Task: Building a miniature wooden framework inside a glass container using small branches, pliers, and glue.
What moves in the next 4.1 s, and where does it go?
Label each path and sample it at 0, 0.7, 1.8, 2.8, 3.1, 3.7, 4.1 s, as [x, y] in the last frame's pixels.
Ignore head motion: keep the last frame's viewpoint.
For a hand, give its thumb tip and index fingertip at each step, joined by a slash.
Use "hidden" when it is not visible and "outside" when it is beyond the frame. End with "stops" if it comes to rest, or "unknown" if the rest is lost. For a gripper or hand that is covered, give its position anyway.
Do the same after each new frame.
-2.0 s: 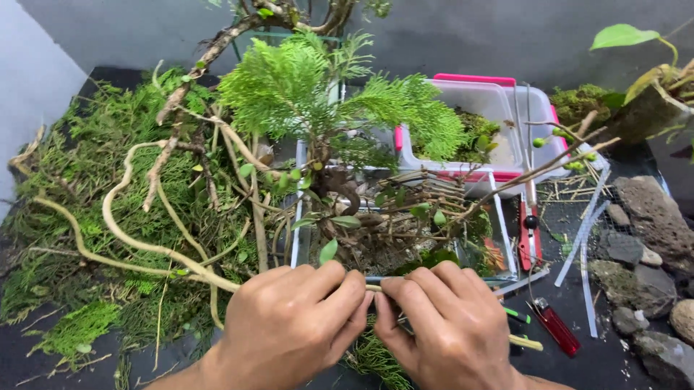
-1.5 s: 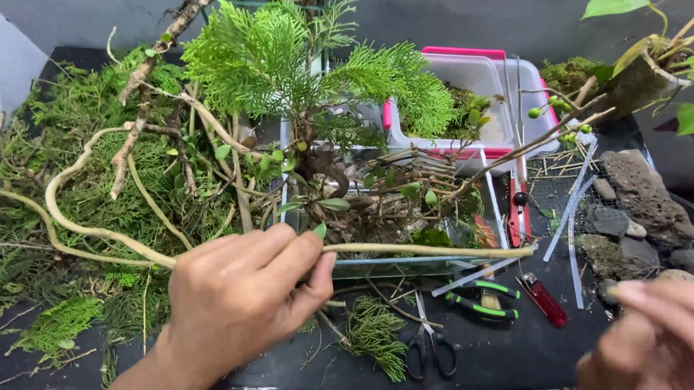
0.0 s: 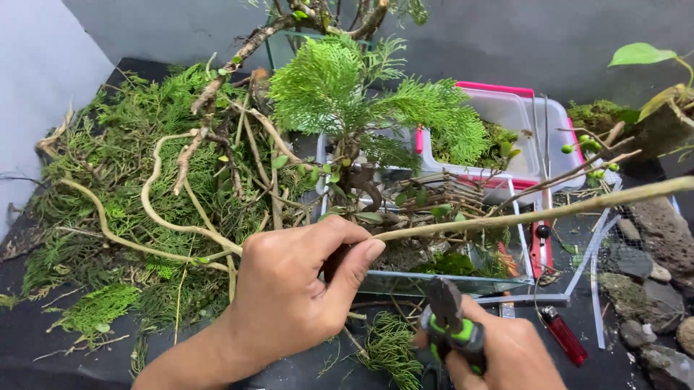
long curved tan vine: [158, 220] [172, 223] [171, 230] [156, 254] [162, 258] [145, 261] [143, 263]
short tan vine segment: [510, 220] [514, 170] [525, 211] [523, 257] [511, 247] [535, 288] [535, 274]
green and black pliers: [452, 328] [437, 246] [437, 257] [420, 256] [419, 251] [411, 245] [408, 248]
left hand: [379, 248]/[370, 247] [367, 237]/[360, 243] [370, 256]/[368, 216] [382, 244]/[389, 233] [378, 237]/[384, 225] [380, 255]/[393, 242] [374, 261]/[391, 244]
right hand: [463, 356]/[425, 324] [459, 286]/[446, 214] [445, 288]/[443, 214] [426, 273]/[436, 250] [427, 263]/[432, 241] [438, 259]/[407, 201] [404, 240]/[424, 234]

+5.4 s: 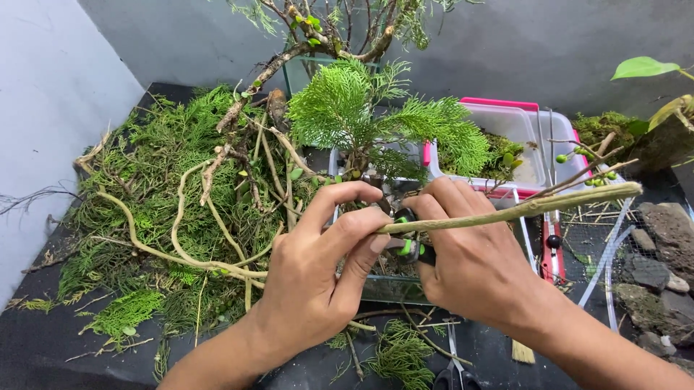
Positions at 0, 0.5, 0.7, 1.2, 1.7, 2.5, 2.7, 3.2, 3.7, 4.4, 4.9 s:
long curved tan vine: [178, 247] [173, 247] [172, 249] [182, 181] [151, 241] stops
short tan vine segment: [499, 216] [512, 231] [520, 253] [300, 181] [318, 304] [411, 329] [426, 325] [426, 323] [419, 319] [416, 327] [417, 310]
green and black pliers: [408, 235] [411, 236] [416, 238] [488, 342] [458, 340] [472, 335] [478, 333] stops
left hand: [378, 236]/[388, 224] [382, 244]/[393, 226] [381, 247]/[392, 228] [260, 228]/[256, 212] [286, 298]/[291, 292] [380, 320]/[386, 310] [404, 319]/[408, 307] [423, 321]/[424, 304] [413, 312]/[417, 302] [403, 324]/[405, 310] [384, 303]/[386, 291]
right hand: [428, 263]/[408, 208] [442, 260]/[401, 191] [449, 241]/[409, 182] [515, 353]/[477, 305] [465, 366]/[469, 321] [436, 358]/[439, 327] [447, 342]/[447, 329] [443, 337]/[433, 336] [430, 334]/[425, 328] [436, 340]/[428, 333] [448, 336]/[444, 316]

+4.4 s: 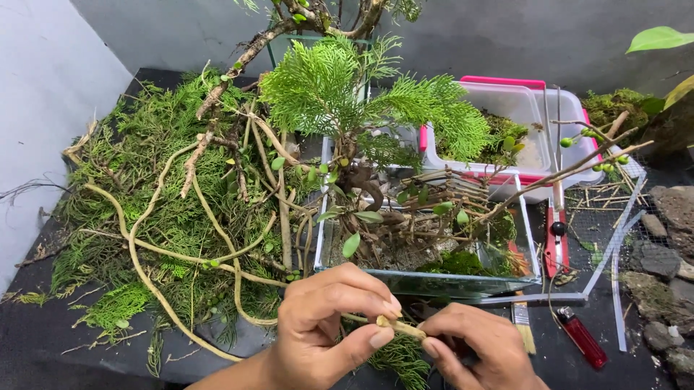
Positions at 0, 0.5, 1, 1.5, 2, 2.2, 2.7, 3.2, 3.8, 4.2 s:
short tan vine segment: [406, 328] [406, 312] [444, 229] [471, 200] [479, 181] [479, 179] [484, 180] [486, 181] [485, 183] [351, 187]
left hand: [388, 330]/[390, 314] [367, 307]/[369, 294] [387, 238]/[396, 214] [414, 191]/[418, 199] [416, 198]/[432, 190] [412, 194]/[424, 191] [412, 179]/[427, 189] [406, 181]/[426, 190] [410, 181]/[422, 194] [316, 257]/[329, 247]
right hand: [429, 340]/[421, 332] [440, 337]/[437, 316] [490, 247]/[492, 236] [488, 195]/[492, 184] [607, 198]/[627, 157] [643, 195]/[652, 163] [655, 178]/[661, 160] [627, 182]/[660, 148] [603, 177]/[627, 151] [524, 320]/[523, 290]

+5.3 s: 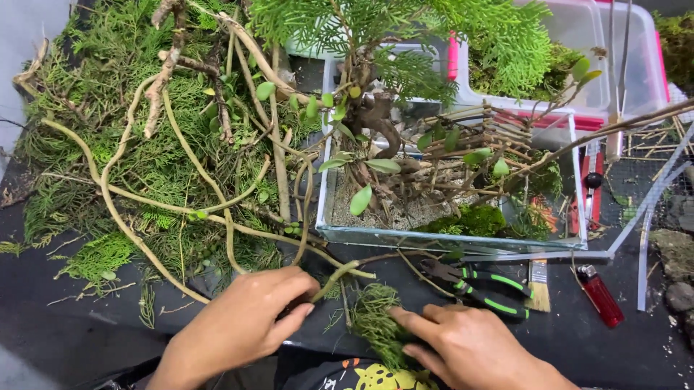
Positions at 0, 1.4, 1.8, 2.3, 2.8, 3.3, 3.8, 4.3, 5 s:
short tan vine segment: [334, 278] [353, 323] stops
thin brown twig: [393, 256] [390, 259] [426, 254] [454, 260] stops
curved stick with small green leaves: [242, 196] [242, 196] [242, 196] [242, 196] [242, 196] [242, 196] [242, 196] [242, 196] [227, 195]
left hand: [311, 310]/[310, 301] [345, 280]/[338, 270] [340, 303]/[342, 284] [232, 256]/[232, 241] [210, 302]/[214, 285] [228, 309]/[223, 307] [254, 333]/[244, 318] [226, 251]/[213, 258] [218, 237]/[215, 219]
right hand: [406, 349]/[392, 309] [436, 270]/[448, 265] [479, 277]/[485, 271] [512, 272]/[524, 284] [476, 308]/[480, 293] [475, 306]/[483, 289] [523, 299]/[530, 275] [543, 287]/[547, 269] [561, 282]/[560, 264]

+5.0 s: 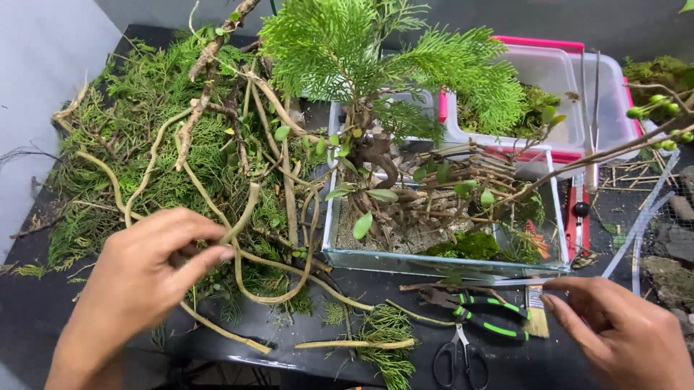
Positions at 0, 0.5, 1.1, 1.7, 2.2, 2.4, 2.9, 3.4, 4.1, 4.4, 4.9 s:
curved stick with small green leaves: [242, 222] [452, 170] [479, 170] [472, 169] [473, 168] [486, 167] [491, 177] [490, 183] [497, 175] [314, 266] [334, 298]
left hand: [233, 259]/[230, 243] [495, 251]/[459, 236] [480, 253]/[466, 234] [441, 170]/[457, 148] [431, 159]/[440, 170] [423, 156]/[434, 175] [433, 172]/[441, 181] [441, 178]/[444, 185] [468, 186]/[479, 163] [305, 291]/[314, 260] [325, 313]/[322, 304]
right hand: [549, 304]/[548, 288] [490, 260]/[527, 230] [535, 187]/[542, 187] [504, 158]/[505, 160] [502, 162]/[497, 159] [571, 185]/[578, 165] [604, 180]/[594, 172] [576, 185]/[569, 174] outside/[682, 196] [600, 283]/[603, 271] [502, 313]/[510, 299]

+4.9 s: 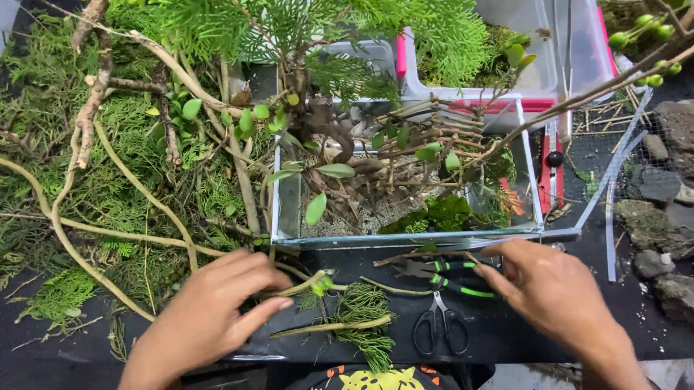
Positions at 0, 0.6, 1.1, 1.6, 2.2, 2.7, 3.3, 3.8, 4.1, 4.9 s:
curved stick with small green leaves: [300, 287] [346, 341] [337, 315] [335, 304] [331, 309] [324, 310] [290, 268] [207, 246] [119, 211] [42, 220]
thin olive twig: [395, 290] [395, 290] [483, 274] [451, 194] [415, 111] [542, 245] [460, 267] [521, 248] [513, 251] [513, 251]
left hand: [290, 305]/[288, 294] [333, 344]/[330, 337] [321, 306]/[323, 301] [321, 294]/[326, 281] [317, 297]/[322, 286] [308, 302]/[308, 288] [280, 276]/[279, 264] [216, 260]/[206, 251] [124, 226]/[111, 223] [19, 240]/[25, 234]
right hand: [481, 276]/[488, 261] [427, 306]/[429, 290] [483, 281]/[477, 279] [508, 196]/[507, 187] [446, 117]/[443, 119] [587, 245]/[575, 219] [498, 288]/[491, 270] [534, 252]/[545, 248] [425, 323]/[434, 303] [384, 340]/[385, 318]

